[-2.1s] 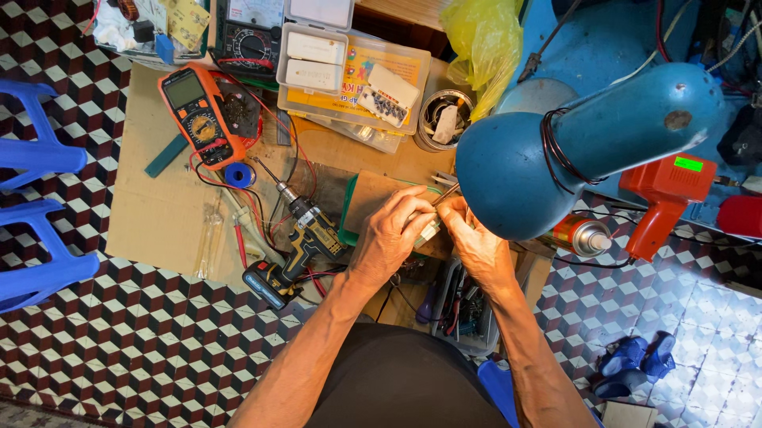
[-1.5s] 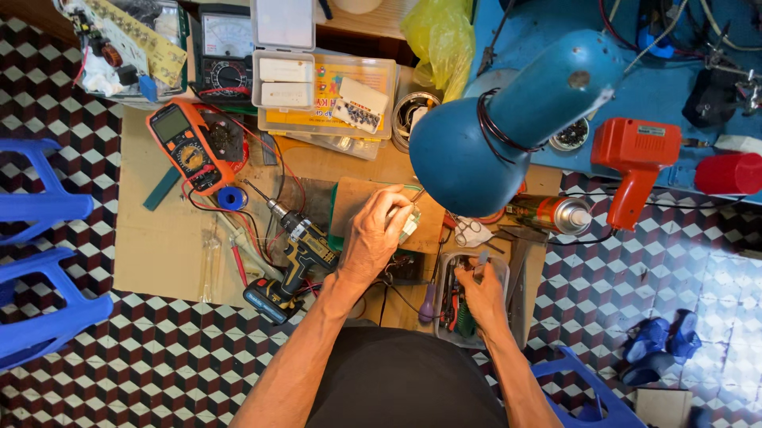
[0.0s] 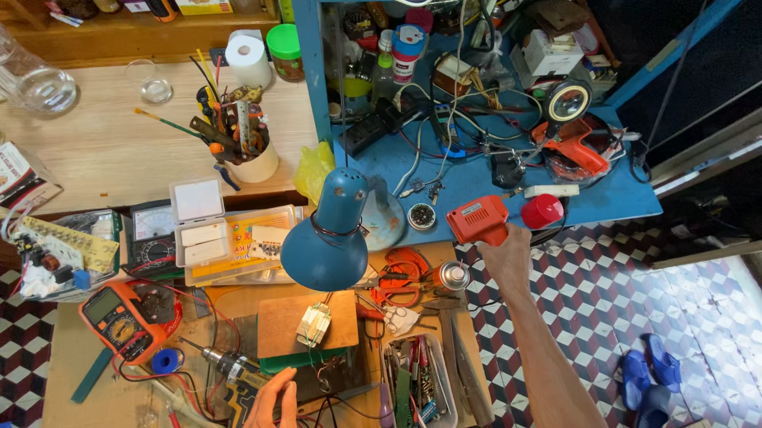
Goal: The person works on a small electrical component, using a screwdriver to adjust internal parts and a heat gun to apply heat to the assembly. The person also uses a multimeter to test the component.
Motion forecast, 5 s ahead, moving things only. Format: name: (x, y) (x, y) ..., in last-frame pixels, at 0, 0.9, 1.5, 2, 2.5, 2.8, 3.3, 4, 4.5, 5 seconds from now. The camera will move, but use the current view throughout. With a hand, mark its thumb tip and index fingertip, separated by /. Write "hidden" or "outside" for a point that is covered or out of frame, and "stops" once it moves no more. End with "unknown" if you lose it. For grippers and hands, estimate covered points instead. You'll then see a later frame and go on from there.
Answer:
orange-red soldering gun: (479, 220) outside outside outside outside (428, 415) (453, 348) (454, 260) (452, 255) (451, 261)
blue spool of solder wire: (167, 360) (167, 360) (167, 360) (167, 360) (147, 392) (220, 334) (292, 316) (276, 322) stops
left hand: (294, 380)/(291, 363) (193, 410)/(197, 416) (185, 369)/(197, 372) (170, 379)/(179, 364) (80, 397)/(93, 376) (136, 356)/(149, 335) (253, 297)/(265, 291) (246, 316)/(258, 307) (268, 323)/(278, 311) (270, 322)/(279, 311)
right hand: (481, 244)/(503, 226) (445, 425)/(463, 409) (416, 419)/(431, 398) (423, 419)/(444, 395) (406, 410)/(418, 395) (411, 393)/(422, 373) (425, 337)/(433, 322) (425, 262)/(431, 262) (423, 259)/(426, 261) (423, 267)/(425, 269)

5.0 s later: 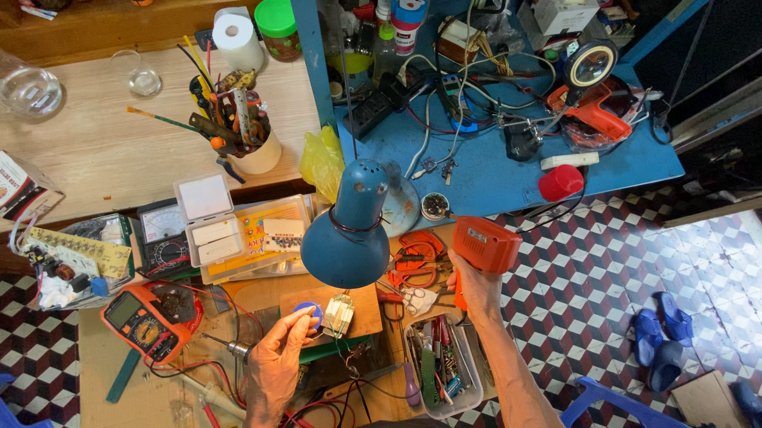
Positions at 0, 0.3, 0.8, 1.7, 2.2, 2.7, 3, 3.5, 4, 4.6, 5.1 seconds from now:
orange-red soldering gun: (485, 245) (483, 246) (476, 253) (442, 264) (489, 256) (451, 342) (445, 341) (447, 337) (438, 335) stops
left hand: (304, 322)/(311, 310) (306, 321)/(312, 309) (303, 321)/(311, 308) (314, 333)/(320, 321) (329, 320)/(330, 317) (333, 307)/(327, 309) stops
right hand: (452, 252)/(454, 254) (449, 248)/(451, 254) (443, 250)/(442, 256) (440, 273)/(457, 264) (456, 261)/(474, 246) (413, 357)/(419, 337) (408, 359)/(416, 330) (411, 361)/(420, 361) (403, 358)/(413, 357) stops

